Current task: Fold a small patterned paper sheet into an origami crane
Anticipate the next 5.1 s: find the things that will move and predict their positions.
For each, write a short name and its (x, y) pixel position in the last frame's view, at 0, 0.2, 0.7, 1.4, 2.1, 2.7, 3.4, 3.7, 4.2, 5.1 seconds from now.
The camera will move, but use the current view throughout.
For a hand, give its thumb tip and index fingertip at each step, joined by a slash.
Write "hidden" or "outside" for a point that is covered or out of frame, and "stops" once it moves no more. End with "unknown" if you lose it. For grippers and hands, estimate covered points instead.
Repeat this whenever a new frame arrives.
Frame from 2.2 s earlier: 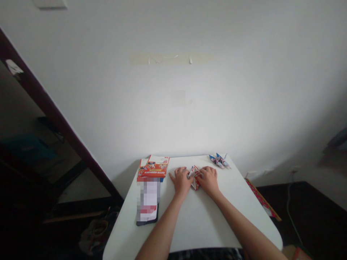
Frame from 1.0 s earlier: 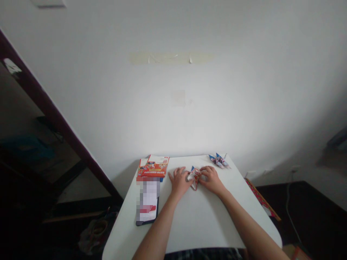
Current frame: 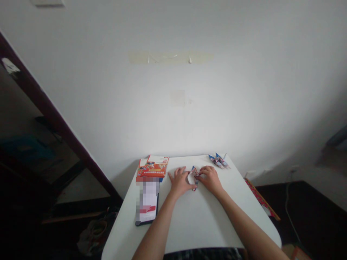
folded patterned origami paper: (194, 178) (194, 178) (194, 179) (193, 183) stops
left hand: (196, 187)/(190, 174) (196, 188)/(190, 174) (196, 189)/(191, 175) (193, 177)/(194, 174) (191, 173)/(191, 174) (192, 173)/(192, 172) (192, 175)/(191, 173) (193, 178)/(193, 177) (193, 177)/(192, 179) (186, 168)/(186, 168)

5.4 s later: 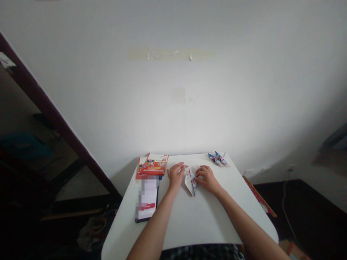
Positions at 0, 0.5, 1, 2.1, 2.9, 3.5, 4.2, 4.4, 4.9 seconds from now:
folded patterned origami paper: (190, 182) (188, 181) (189, 181) (195, 176) stops
left hand: (184, 166)/(187, 167) (187, 169)/(188, 169) (189, 171)/(189, 171) (190, 177)/(191, 175) stops
right hand: (195, 178)/(195, 179) (195, 178)/(196, 179) (195, 178)/(195, 179) (201, 173)/(200, 174) (199, 175)/(198, 176) (195, 181)/(197, 175) (193, 185)/(196, 175) (194, 188)/(197, 174) (197, 191)/(197, 176)

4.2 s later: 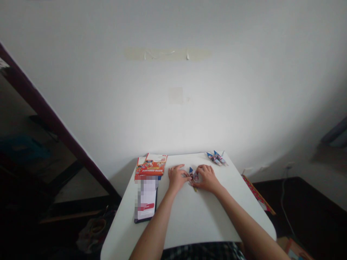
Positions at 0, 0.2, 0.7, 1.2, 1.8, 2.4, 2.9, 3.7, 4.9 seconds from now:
folded patterned origami paper: (194, 178) (194, 178) (194, 179) (196, 183) (196, 183) (196, 183) (194, 183) (193, 184) (193, 187)
right hand: (192, 185)/(195, 174) (194, 188)/(196, 174) (196, 190)/(196, 175) (195, 174)/(195, 174) (196, 172)/(195, 172) (195, 171)/(195, 172) (196, 172)/(196, 173) (195, 176)/(195, 177) (195, 180)/(194, 180)

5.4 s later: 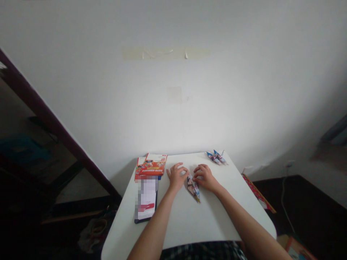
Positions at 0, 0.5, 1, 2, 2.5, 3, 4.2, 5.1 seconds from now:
folded patterned origami paper: (193, 187) (194, 178) (194, 178) (194, 179) (194, 179) (194, 179) (193, 177) (193, 173)
left hand: (187, 172)/(188, 173) (190, 176)/(189, 172) (190, 178)/(191, 175) (191, 175)/(189, 176) (191, 174)/(191, 172) (191, 174)/(191, 167) (193, 185)/(190, 174) (189, 177)/(190, 172)
right hand: (194, 179)/(193, 180) (197, 174)/(197, 174) (197, 174)/(197, 174) (194, 174)/(195, 173) (195, 174)/(194, 173) (195, 174)/(192, 167) (197, 182)/(195, 175) (198, 175)/(197, 172)

